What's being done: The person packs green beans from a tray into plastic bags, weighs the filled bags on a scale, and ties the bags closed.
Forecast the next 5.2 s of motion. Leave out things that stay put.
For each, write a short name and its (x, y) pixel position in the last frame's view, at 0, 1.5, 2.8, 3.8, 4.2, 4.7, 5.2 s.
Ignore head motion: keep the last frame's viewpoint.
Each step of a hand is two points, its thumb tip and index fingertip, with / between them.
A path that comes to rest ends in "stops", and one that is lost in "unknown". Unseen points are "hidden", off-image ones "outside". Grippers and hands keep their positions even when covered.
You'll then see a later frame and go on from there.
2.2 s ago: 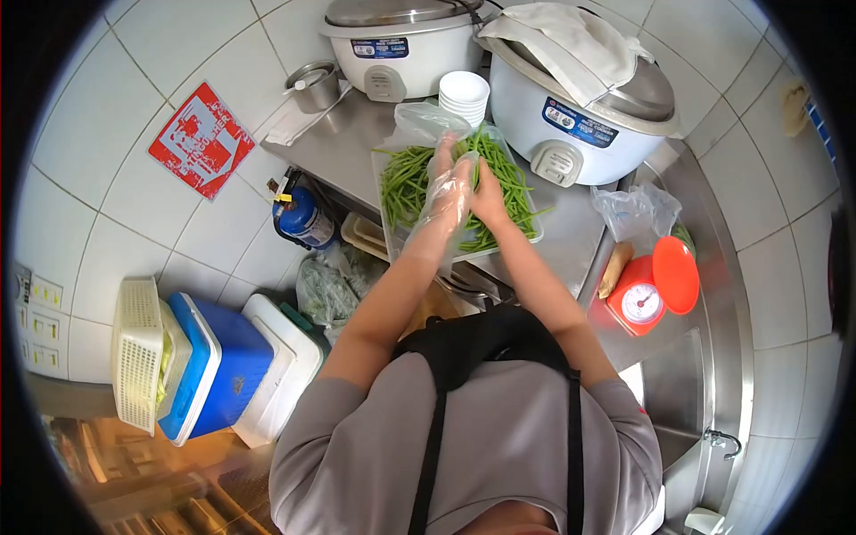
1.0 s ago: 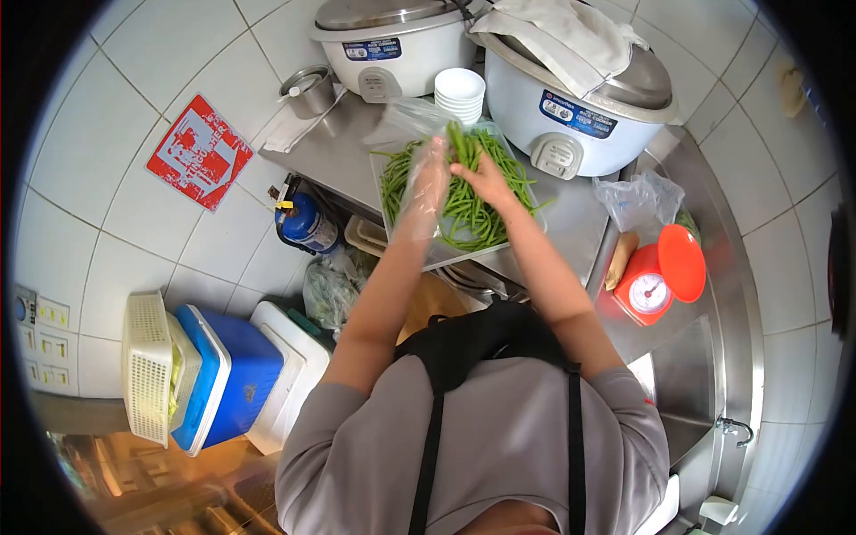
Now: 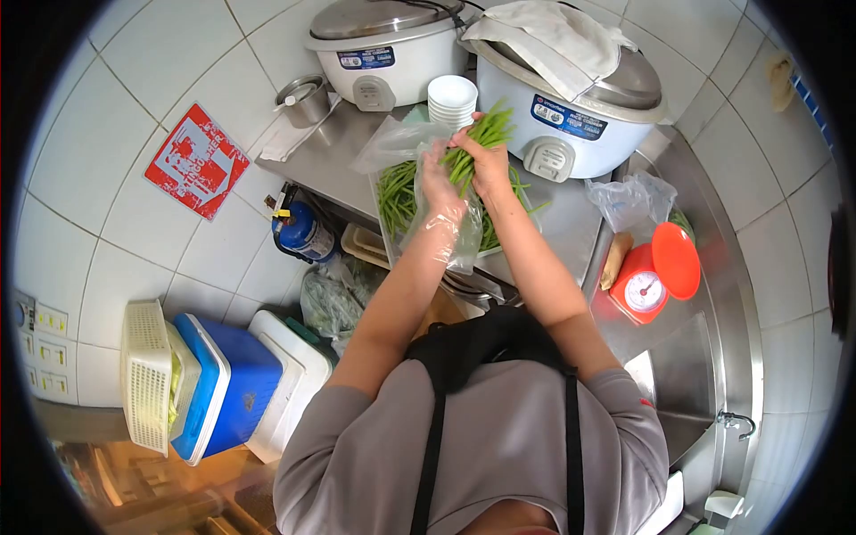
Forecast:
clear plastic bag: (392, 144) (550, 245) (610, 196) (367, 173) (392, 178) (408, 168) (415, 161)
bunch of green beans: (479, 140) hidden (580, 202) (368, 206) (392, 211) hidden hidden
left hand: (423, 153)/(443, 139) (606, 208)/(617, 189) (613, 168)/(625, 158) (320, 140)/(321, 118) (350, 154)/(350, 131) (369, 141)/(367, 124) (379, 137)/(373, 122)
right hand: (458, 137)/(470, 119) (552, 222)/(554, 212) (560, 246)/(556, 246) (479, 225)/(467, 211) (475, 208)/(469, 182) (463, 180)/(470, 163) (455, 195)/(465, 180)

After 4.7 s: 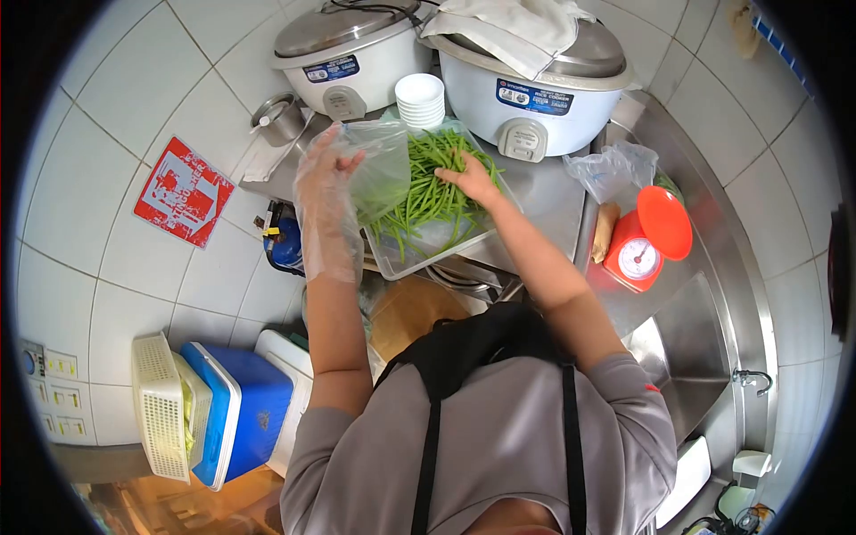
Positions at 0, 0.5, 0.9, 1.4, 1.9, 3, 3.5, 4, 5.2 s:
clear plastic bag: (379, 167) (385, 159) (390, 155) (394, 156) (443, 180) (594, 193) (597, 174) (594, 148) (283, 198)
bunch of green beans: hidden (449, 177) (463, 143) (470, 139) (436, 94) hidden hidden hidden hidden
left hand: (338, 147)/(334, 132) (346, 142)/(340, 128) (354, 138)/(348, 116) (363, 143)/(355, 118) (437, 134)/(438, 109) (575, 159)/(589, 142) (573, 174)/(587, 147) (566, 112)/(566, 90) (244, 210)/(239, 184)
right hand: (438, 173)/(443, 155) (433, 189)/(441, 173) (439, 150)/(444, 138) (452, 137)/(455, 134) (422, 110)/(424, 90) (616, 184)/(614, 178) (622, 175)/(610, 169) (633, 125)/(631, 111) (372, 177)/(362, 173)

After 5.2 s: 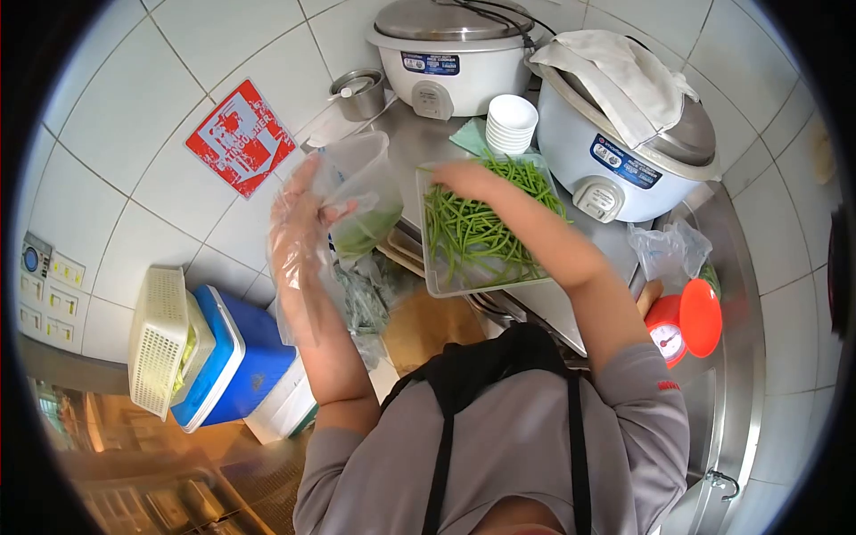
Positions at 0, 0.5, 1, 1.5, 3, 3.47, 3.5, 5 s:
clear plastic bag: (361, 194) (390, 181) (413, 191) (438, 187) (600, 236) (642, 308) (641, 311) (637, 313)
bunch of green beans: hidden hidden hidden (507, 201) (699, 162) (634, 268) (631, 271) hidden
left hand: (316, 195)/(315, 162) (352, 173)/(353, 140) (375, 185)/(375, 147) (400, 177)/(400, 143) (590, 200)/(601, 179) (650, 276)/(664, 257) (651, 280)/(666, 263) (644, 275)/(654, 268)
right hand: (446, 189)/(437, 182) (487, 194)/(494, 189) (492, 235)/(499, 206) (493, 230)/(497, 212) (678, 155)/(674, 127) (635, 293)/(633, 276) (635, 298)/(633, 283) (634, 285)/(633, 280)

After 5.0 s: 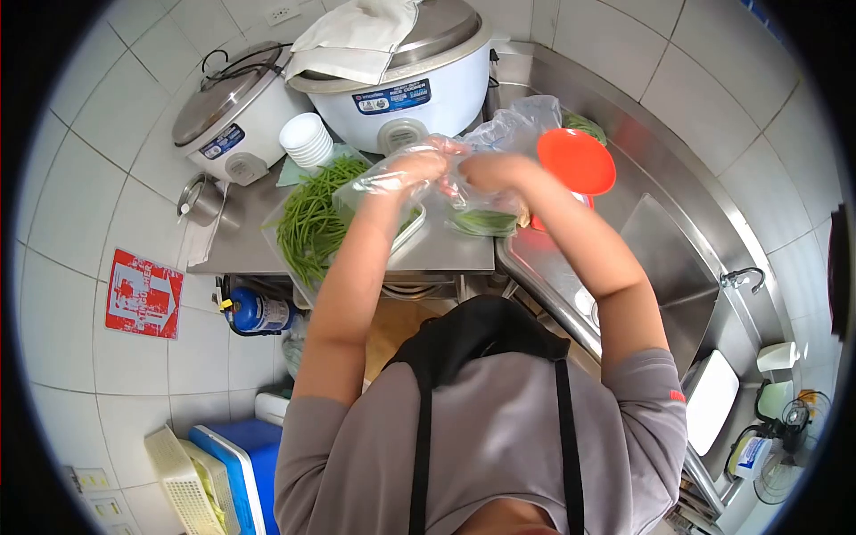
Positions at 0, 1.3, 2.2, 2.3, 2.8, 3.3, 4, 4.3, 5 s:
clear plastic bag: (484, 203) (268, 210) (288, 227) (289, 233) (286, 241) (292, 231) (300, 223) (305, 231) (309, 236)
bunch of green beans: hidden hidden hidden hidden (358, 212) (364, 190) (327, 122) (242, 166) (297, 211)
left hand: (454, 168)/(466, 155) (216, 191)/(222, 176) (247, 227)/(249, 203) (249, 235)/(249, 215) (235, 252)/(230, 252) (254, 234)/(246, 215) (270, 224)/(260, 200) (275, 220)/(268, 195) (267, 222)/(271, 190)
right hand: (461, 183)/(464, 180) (397, 213)/(383, 212) (376, 213)/(374, 205) (371, 217)/(372, 203) (354, 223)/(358, 210) (349, 183)/(345, 180) (314, 121)/(317, 123) (236, 183)/(234, 175) (305, 215)/(297, 203)

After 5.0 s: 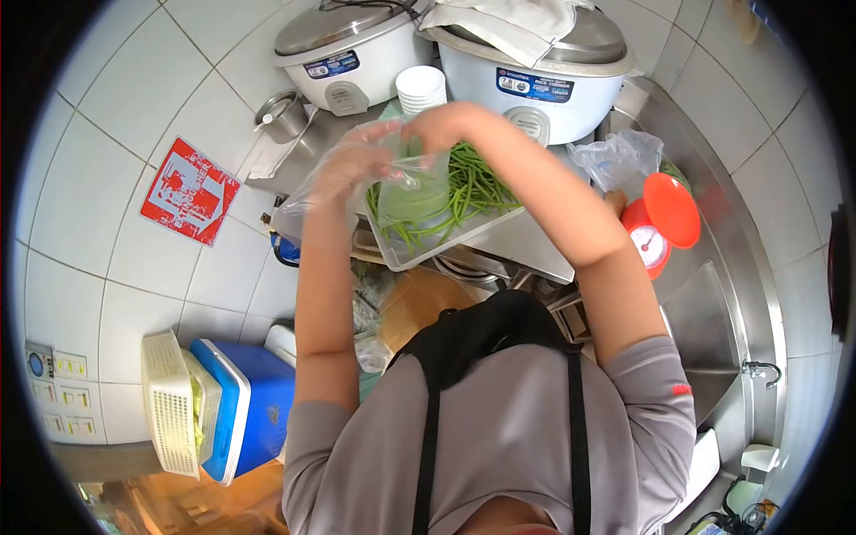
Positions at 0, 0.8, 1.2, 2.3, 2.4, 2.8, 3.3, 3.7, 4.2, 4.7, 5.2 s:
clear plastic bag: (415, 187) (668, 159) (700, 177) (660, 228) stops
bunch of green beans: hidden hidden hidden hidden hidden hidden hidden hidden hidden (441, 140) (473, 146)
left hand: (390, 157)/(398, 127) (681, 111)/(695, 104) (700, 156)/(721, 152) (355, 197)/(347, 188) (357, 213)/(349, 205) (373, 227)/(365, 218) (374, 220)/(366, 214) (370, 224)/(365, 218) (369, 223)/(364, 217) (422, 177)/(435, 170) (440, 158)/(456, 154)
right hand: (423, 165)/(414, 150) (724, 145)/(719, 140) (728, 200)/(721, 192) (467, 203)/(456, 202) (462, 203)/(451, 200) (433, 215)/(429, 206) (448, 207)/(446, 200) (406, 201)/(409, 192) (417, 218)/(419, 206) (436, 165)/(438, 154) (456, 160)/(471, 148)

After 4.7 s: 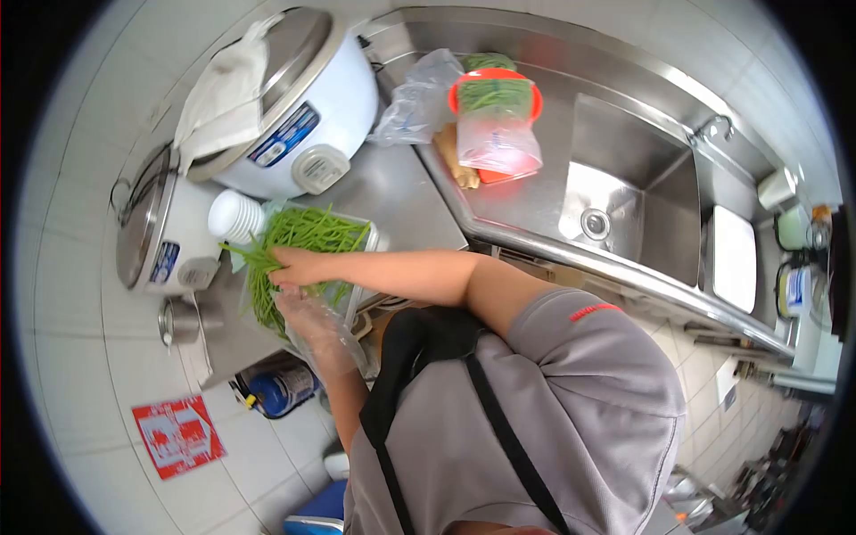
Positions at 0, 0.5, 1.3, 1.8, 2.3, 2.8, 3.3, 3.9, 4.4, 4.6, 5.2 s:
clear plastic bag: (496, 126) (496, 126) (496, 126) (496, 126) (496, 126) (496, 126) (496, 126) (496, 126) (483, 110) (488, 64) (440, 110)
bunch of green beans: (261, 258) (284, 237) (295, 255) (300, 246) (294, 242) (309, 260) (285, 274) (344, 164) (566, 59) outside hidden
left hand: (278, 295)/(285, 275) (279, 263)/(290, 246) (246, 258)/(255, 249) (273, 250)/(289, 258) (287, 252)/(295, 261) (270, 281)/(272, 273) (265, 282)/(260, 267) (307, 222)/(303, 205) (485, 107)/(471, 82) (469, 69)/(460, 35) (396, 67)/(400, 32)
right hand: (275, 281)/(272, 268) (281, 263)/(286, 238) (308, 275)/(296, 252) (298, 257)/(299, 244) (289, 252)/(291, 251) (317, 268)/(314, 254) (289, 293)/(285, 269) (325, 141)/(321, 154) (554, 40)/(547, 43) outside (446, 93)/(427, 86)

